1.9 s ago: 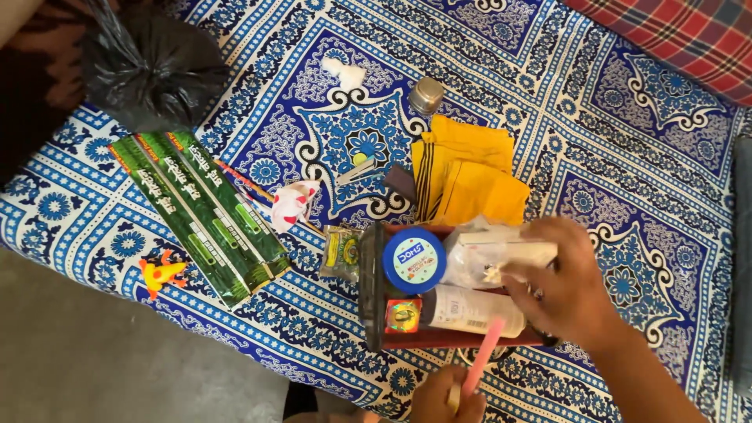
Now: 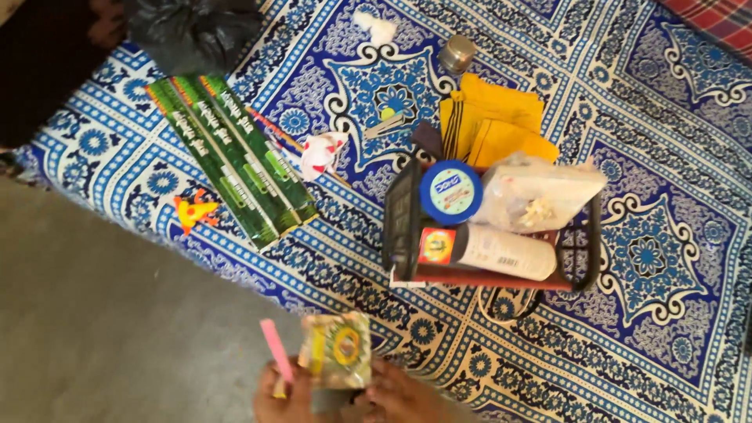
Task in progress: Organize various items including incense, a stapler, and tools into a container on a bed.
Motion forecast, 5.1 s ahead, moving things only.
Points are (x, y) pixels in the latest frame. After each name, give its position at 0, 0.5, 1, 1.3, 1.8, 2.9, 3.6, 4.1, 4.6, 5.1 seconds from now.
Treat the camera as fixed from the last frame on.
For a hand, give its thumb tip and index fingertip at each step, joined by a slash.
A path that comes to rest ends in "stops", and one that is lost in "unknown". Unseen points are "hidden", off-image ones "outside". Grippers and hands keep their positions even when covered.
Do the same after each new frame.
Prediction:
small green and yellow packet: (337, 349) (400, 368) (488, 299) (505, 226) hidden hidden hidden hidden hidden hidden
pink-handled tool: (277, 352) (324, 414) outside outside (343, 408) (342, 357) (319, 268) (351, 239) (353, 232) (357, 234)
yellow matchbox: (281, 387) outside outside outside outside (335, 394) (302, 293) hidden hidden hidden
small round steel tin: (457, 53) (457, 53) (457, 53) (457, 53) (457, 53) (457, 53) (457, 53) (457, 53) (457, 53) (446, 37)
left hand: (291, 373)/(285, 370) outside outside outside outside (359, 382)/(351, 383) (323, 293)/(318, 286) (346, 260)/(345, 264) (345, 248)/(344, 254) (348, 249)/(346, 255)
right hand: (374, 393)/(370, 362) (421, 397)/(421, 396) (504, 319)/(501, 312) (518, 245)/(513, 239) (524, 223)/(520, 210) (497, 219)/(517, 206) (445, 344)/(460, 337) (413, 126)/(422, 121) (444, 134)/(454, 128) (464, 61)/(483, 46)

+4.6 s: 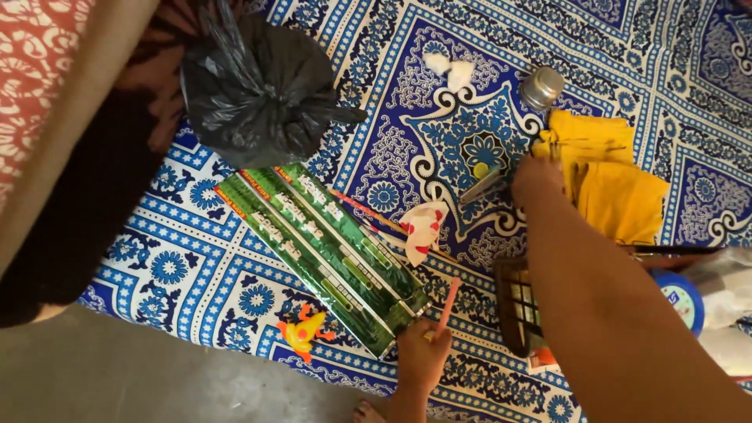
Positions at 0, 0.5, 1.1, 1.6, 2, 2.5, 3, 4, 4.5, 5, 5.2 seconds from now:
pink-handled tool: (448, 307) (443, 299) (442, 311) (439, 309) (441, 314) (407, 362) outside outside outside outside outside
yellow matchbox: hidden hidden hidden hidden hidden (398, 408) outside outside outside outside outside
flat dark case: hidden hidden hidden (508, 87) (501, 298) outside outside outside outside outside outside
small round steel tin: (542, 88) (530, 66) (532, 71) (489, 39) (539, 251) outside outside outside outside outside outside
left hand: (446, 328)/(442, 332) (440, 321)/(436, 326) (442, 335)/(437, 337) (441, 336)/(438, 340) (444, 337)/(441, 343) (434, 401)/(423, 385) outside outside outside outside outside
right hand: (519, 170)/(526, 161) (531, 81)/(553, 62) (517, 94)/(551, 68) (511, 29)/(472, 42) (517, 201)/(451, 185) outside outside outside outside outside outside

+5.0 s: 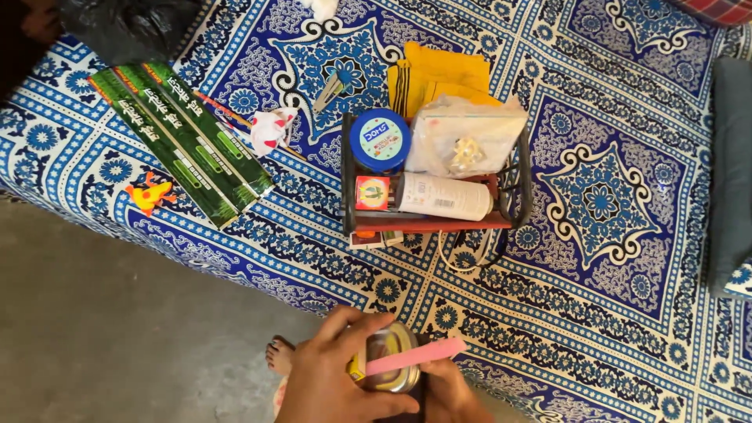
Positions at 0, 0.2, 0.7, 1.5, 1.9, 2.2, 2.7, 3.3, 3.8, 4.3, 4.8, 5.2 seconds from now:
pink-handled tool: (412, 357) (427, 369) (449, 385) (440, 413) outside outside outside outside outside outside outside (423, 385)
yellow matchbox: (356, 365) (368, 370) (392, 377) (377, 407) outside outside outside outside outside outside outside (392, 411)
flat dark case: (408, 407) (412, 409) (421, 417) outside outside outside outside outside outside outside (554, 416) (592, 233)
small round steel tin: (390, 357) (401, 362) (425, 371) (408, 387) outside outside outside outside outside outside outside (544, 227)
left hand: (411, 408)/(390, 320) (424, 409)/(400, 322) (450, 422)/(428, 330) outside/(390, 348) outside/(362, 381) outside outside outside outside outside outside (431, 408)/(421, 377)
right hand: (423, 358)/(384, 340) (436, 355)/(397, 342) (457, 361)/(415, 346) (437, 361)/(398, 362) (408, 392)/(364, 382) outside outside outside outside outside unknown

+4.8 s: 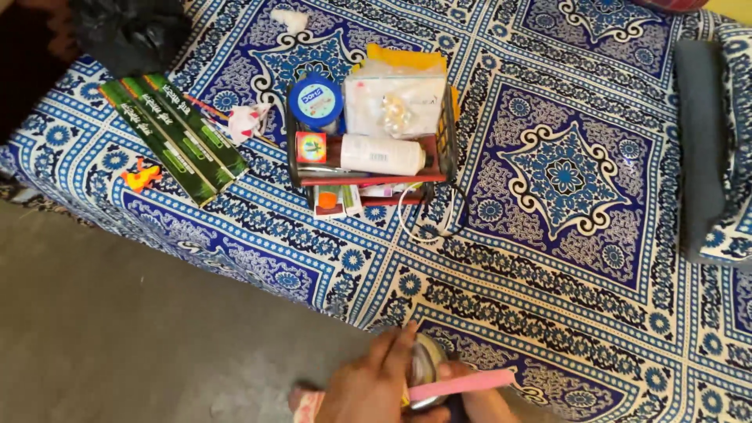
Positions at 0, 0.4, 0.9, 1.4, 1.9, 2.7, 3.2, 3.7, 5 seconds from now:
pink-handled tool: (459, 384) (362, 299) (348, 307) (343, 277) (348, 285) (194, 200) (27, 108) (171, 159) (209, 161)
yellow matchbox: (405, 396) (334, 319) (324, 326) (322, 299) (328, 310) (181, 227) (27, 140) (167, 174) (210, 177)
flat dark case: (462, 301) (479, 148) (444, 141) (437, 86) (430, 24) (352, 70) stops
small round steel tin: (425, 365) (446, 153) (431, 140) (429, 138) (421, 125) stops
strip of green incense packets: (174, 137) (174, 137) (174, 137) (174, 137) (174, 137) (174, 137) (174, 137) (174, 137) (174, 115)
left hand: (429, 406)/(404, 321) (368, 316)/(362, 294) (353, 323)/(353, 306) (354, 296)/(349, 283) (360, 305)/(355, 293) outside/(12, 304) (84, 136)/(82, 112) (187, 169)/(187, 170) (222, 171)/(218, 174)

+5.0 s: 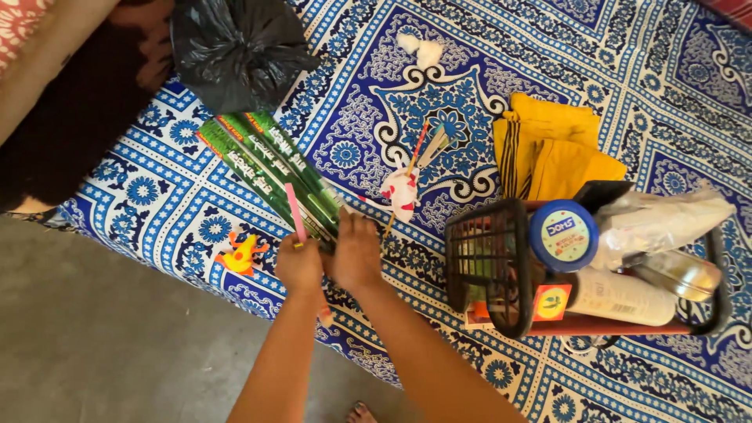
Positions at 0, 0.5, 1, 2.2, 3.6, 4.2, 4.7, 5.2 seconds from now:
pink-handled tool: (298, 223) (311, 278) (351, 366) outside (512, 399) (663, 326) (622, 305) hidden
yellow matchbox: (298, 244) (308, 306) (359, 390) outside outside (555, 394) (566, 338) (600, 316)
strip of green incense packets: (273, 176) (293, 237) (428, 378) (686, 266) (670, 313) (680, 339) (653, 305) (622, 252)
left hand: (315, 239)/(306, 237) (330, 298)/(325, 294) (393, 372)/(375, 339) outside (537, 422)/(528, 406) (567, 379)/(552, 356) (604, 343)/(587, 327) (622, 324)/(620, 277)
right hand: (323, 247)/(347, 206) (360, 321)/(364, 300) unknown

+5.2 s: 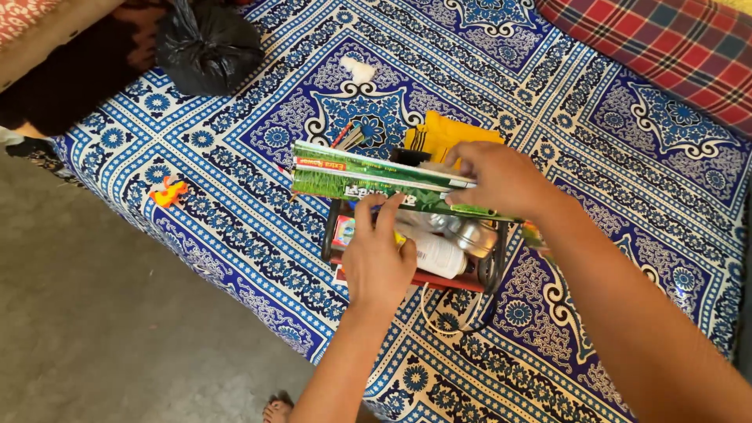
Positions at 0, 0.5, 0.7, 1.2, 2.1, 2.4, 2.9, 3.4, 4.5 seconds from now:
yellow matchbox: (399, 239) (393, 231) (384, 240) (394, 341) (370, 265) stops
strip of green incense packets: (414, 186) (418, 185) (421, 184) (422, 187) (419, 206) (418, 206) (420, 218) (409, 209) (436, 209)
silver metal clip: (353, 139) (353, 139) (353, 139) (353, 139) (353, 139) (353, 139) (353, 139) (353, 139) (403, 199)
left hand: (409, 242)/(397, 196) (399, 237)/(392, 190) (396, 245)/(384, 198) (397, 344)/(381, 280) (361, 223)/(350, 189) (360, 205)/(359, 185) (294, 143)/(297, 140) (358, 166)/(347, 148) (381, 217)/(381, 196)
right hand: (450, 205)/(449, 168) (435, 192)/(434, 166) (430, 197)/(430, 175) (405, 343)/(400, 327) (372, 292)/(368, 273) (391, 302)/(381, 285) (395, 230)/(398, 201) (393, 214)/(394, 187) (422, 235)/(453, 227)

